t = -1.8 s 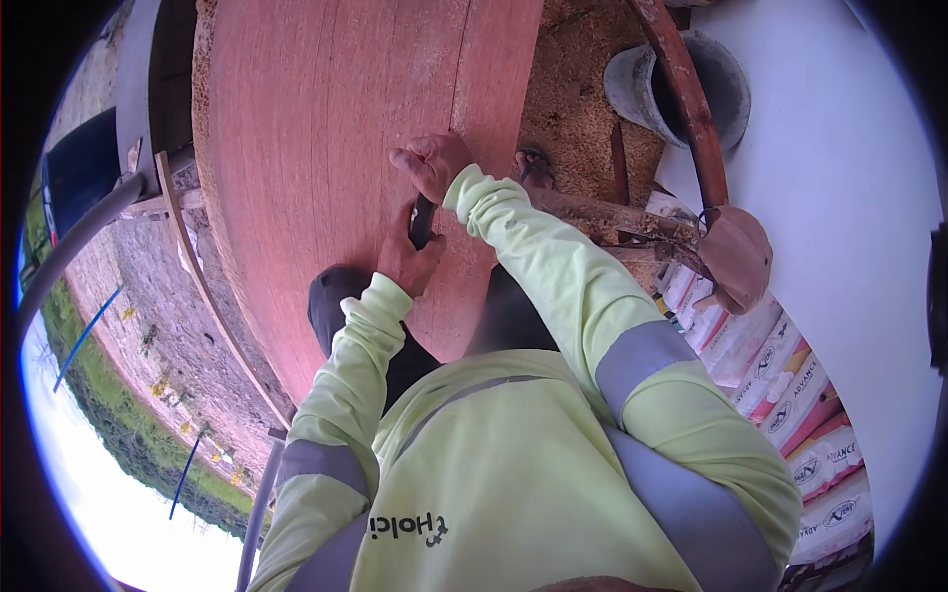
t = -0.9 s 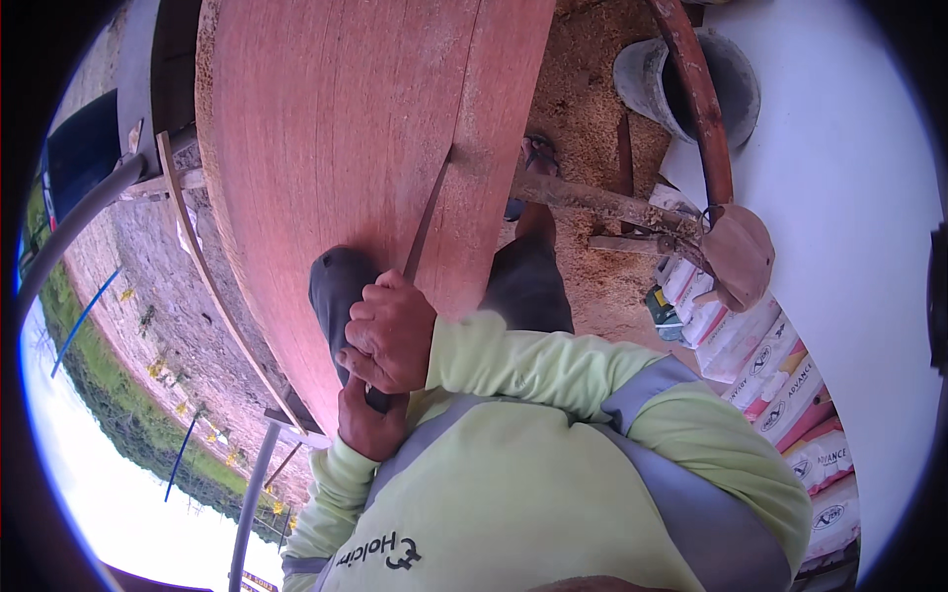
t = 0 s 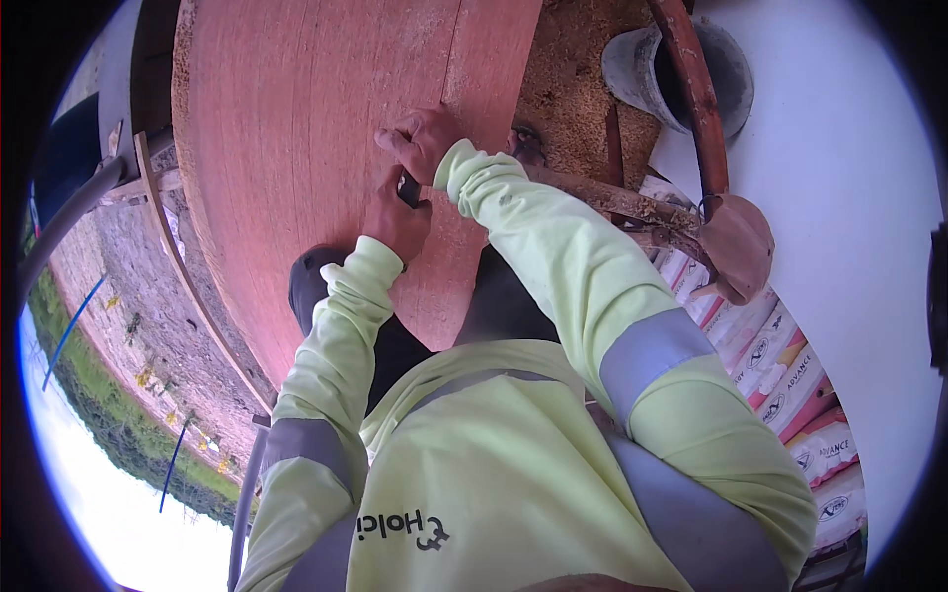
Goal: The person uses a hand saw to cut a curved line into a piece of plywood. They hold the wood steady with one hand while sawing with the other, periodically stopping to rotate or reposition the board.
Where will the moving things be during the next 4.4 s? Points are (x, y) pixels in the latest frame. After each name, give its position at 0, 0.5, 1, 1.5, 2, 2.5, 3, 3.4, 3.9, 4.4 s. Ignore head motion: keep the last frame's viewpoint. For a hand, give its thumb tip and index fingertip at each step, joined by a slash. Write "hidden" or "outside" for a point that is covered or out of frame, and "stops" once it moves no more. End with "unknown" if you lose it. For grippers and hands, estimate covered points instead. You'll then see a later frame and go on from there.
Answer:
hand saw with black handle: (409, 186) (416, 183) (409, 226) (394, 304) (410, 257) (403, 261) (407, 252) (401, 238) (411, 205) (414, 199)
left hand: (421, 212)/(413, 187) (427, 208)/(414, 177) (422, 253)/(411, 220) (413, 308)/(398, 275) (405, 360)/(390, 316) (390, 392)/(377, 338) (394, 377)/(379, 320) (414, 275)/(403, 233) (421, 242)/(413, 206) (423, 235)/(413, 203)
right hand: (376, 153)/(398, 161) (382, 155)/(401, 162) (379, 200)/(392, 204) (359, 261)/(383, 262) (349, 317)/(374, 316) (328, 321)/(363, 321) (334, 310)/(360, 311) (367, 188)/(392, 199) (375, 171)/(398, 185) (376, 157)/(403, 171)

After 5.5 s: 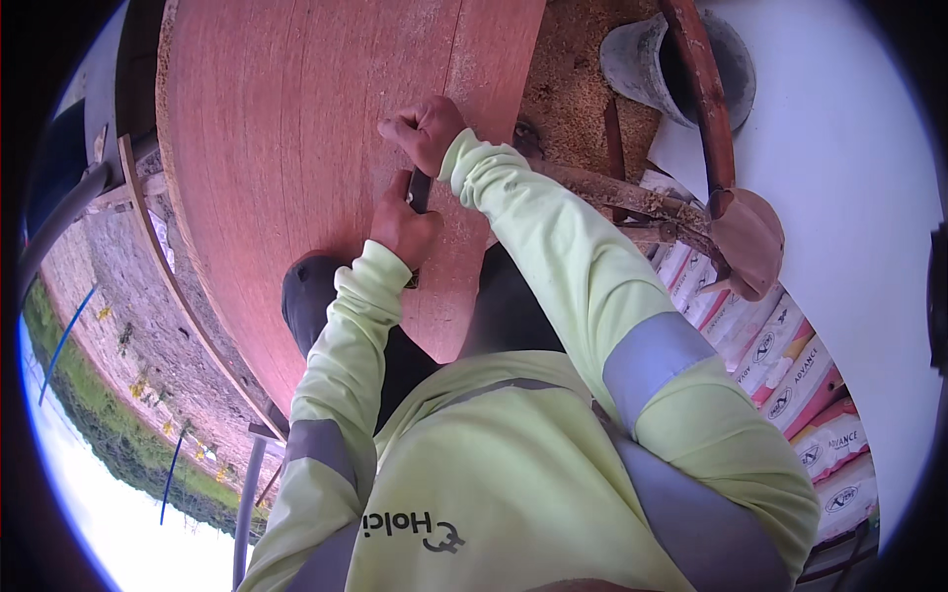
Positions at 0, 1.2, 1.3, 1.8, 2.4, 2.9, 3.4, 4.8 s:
hand saw with black handle: (419, 189) (409, 213) (388, 312) (399, 243) (387, 302) (398, 249) (409, 217) (409, 276)
left hand: (425, 228)/(419, 197) (417, 259)/(413, 225) (404, 326)/(397, 281) (413, 276)/(405, 247) (407, 317)/(401, 277) (412, 280)/(406, 244) (423, 251)/(417, 218) (405, 386)/(396, 331)
right hand: (375, 146)/(404, 161) (370, 157)/(392, 177) (341, 247)/(373, 249) (358, 216)/(379, 216) (346, 254)/(372, 253) (356, 216)/(382, 219) (367, 187)/(395, 188) (342, 336)/(377, 331)

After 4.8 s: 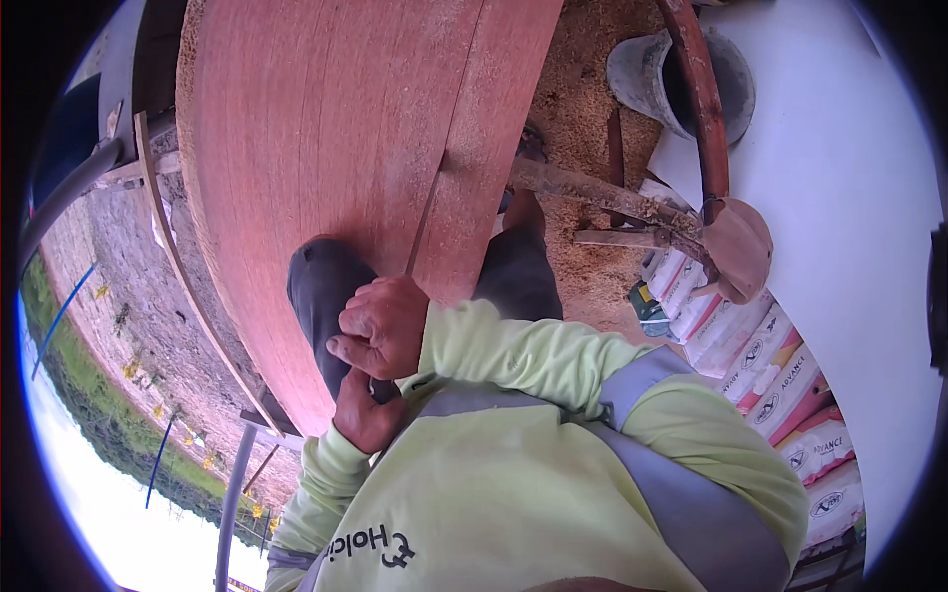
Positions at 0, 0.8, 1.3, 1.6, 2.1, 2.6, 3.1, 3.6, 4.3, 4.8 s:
hand saw with black handle: (410, 266) (410, 207) (412, 205) (405, 282) (408, 284) (416, 258) (388, 306) (396, 274) (421, 200) (418, 179)
left hand: (403, 373)/(395, 320) (418, 252)/(413, 217) (423, 245)/(418, 208) (389, 404)/(387, 355) (396, 403)/(391, 355) (395, 375)/(387, 317) (400, 331)/(396, 282) (410, 303)/(409, 258) (419, 240)/(409, 215) (415, 210)/(390, 182)
right hand: (344, 322)/(378, 318) (372, 175)/(395, 189) (376, 168)/(399, 183) (335, 340)/(371, 337) (339, 347)/(368, 341) (343, 312)/(378, 307) (349, 247)/(381, 250) (360, 221)/(383, 229) (461, 167)/(471, 168) (583, 149)/(590, 155)

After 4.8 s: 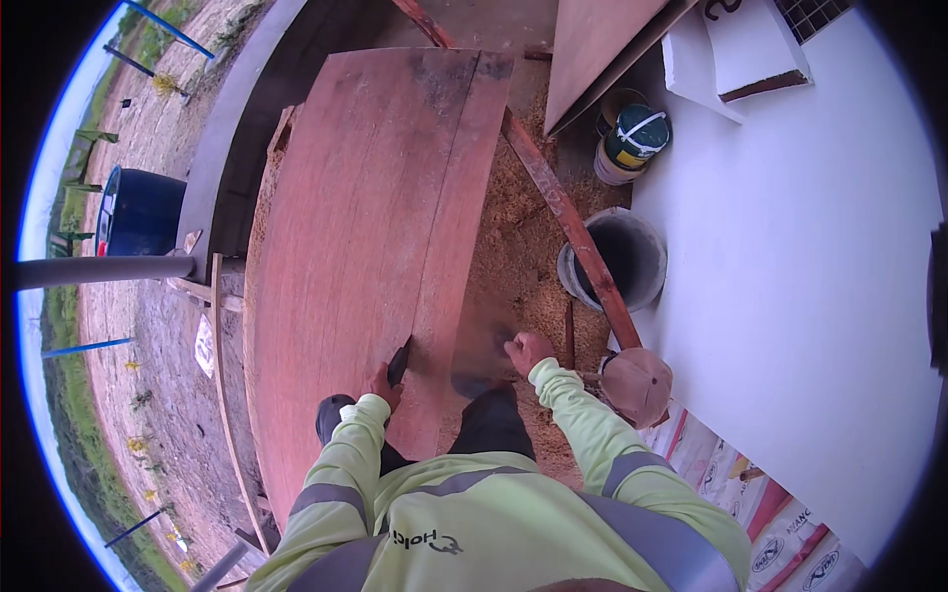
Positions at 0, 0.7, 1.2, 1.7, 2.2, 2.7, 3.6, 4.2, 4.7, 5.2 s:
large reddish plywood sheet: (355, 274) (355, 274) (355, 274) (355, 274) (355, 274) (355, 274) (355, 274) (346, 403) (331, 412) (321, 412)
left hand: (401, 387)/(387, 365) (418, 389)/(401, 376) (404, 475)/(393, 473) (487, 505)/(484, 504) (511, 528)/(513, 527) (531, 500)/(533, 498) (435, 542)/(458, 537) (411, 548)/(426, 536) (408, 555)/(421, 543) (414, 540)/(433, 528)
right hand: (507, 344)/(517, 347) (563, 358)/(574, 354) (514, 320)/(530, 316) (571, 387)/(586, 384) (540, 318)/(555, 315) (487, 297)/(502, 291) (492, 294)/(506, 285) (514, 251)/(523, 242) (507, 251)/(517, 266) (501, 267)/(510, 277)

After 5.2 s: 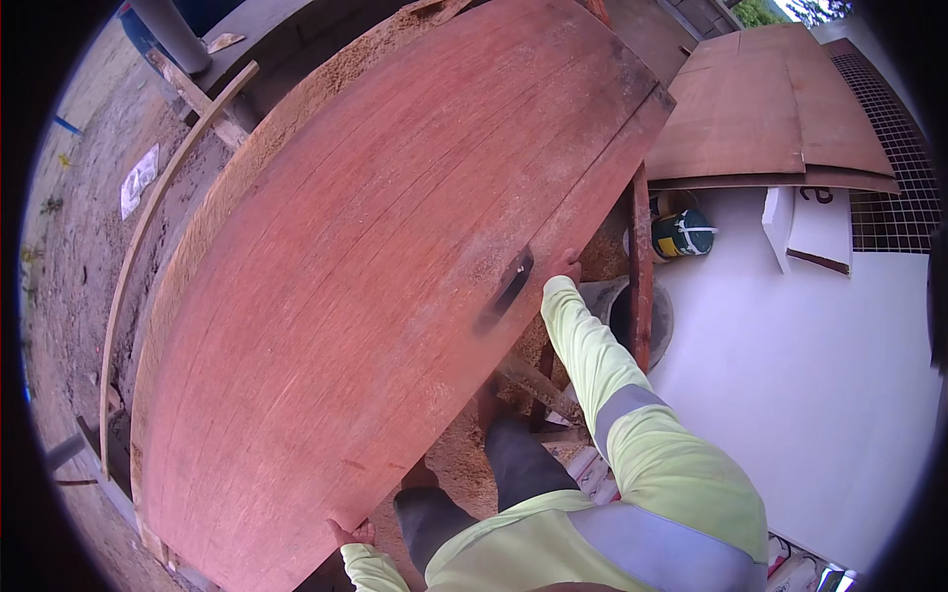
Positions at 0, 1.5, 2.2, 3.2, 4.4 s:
large reddish plywood sheet: (363, 289) (426, 192) (411, 219) (306, 384) (301, 336)
sawdust-covered wooden plank: (215, 207) (294, 149) (254, 226) (158, 584) (158, 584)
left hand: (328, 509)/(351, 499) (248, 163)/(232, 178) (241, 203)/(233, 206) (338, 507)/(334, 516) (375, 509)/(372, 506)
right hand: (590, 248)/(581, 261) (586, 308)/(579, 320) (571, 290)/(563, 302) (512, 328)/(515, 328) (502, 339)/(510, 338)

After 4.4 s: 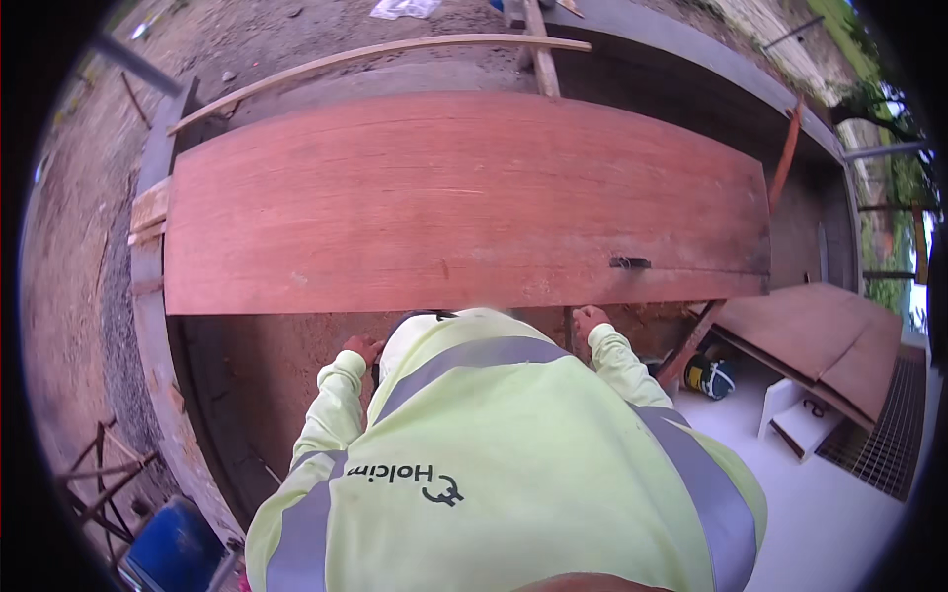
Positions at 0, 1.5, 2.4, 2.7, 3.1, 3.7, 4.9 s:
hand saw with black handle: (631, 263) (631, 263) (638, 279) (641, 278) (628, 274) (623, 277) (632, 283)
large reddish plywood sheet: (474, 204) (523, 215) (633, 229) stops
left hand: (390, 343)/(383, 343) (606, 263)/(591, 254) (639, 288)/(637, 275) (638, 281)/(642, 267) (629, 281)/(632, 267) (622, 284)/(627, 269) (622, 288)/(627, 276)
right hand: (579, 315)/(581, 320) (544, 302)/(539, 291) (668, 283)/(684, 279) (664, 274)/(683, 272) unknown

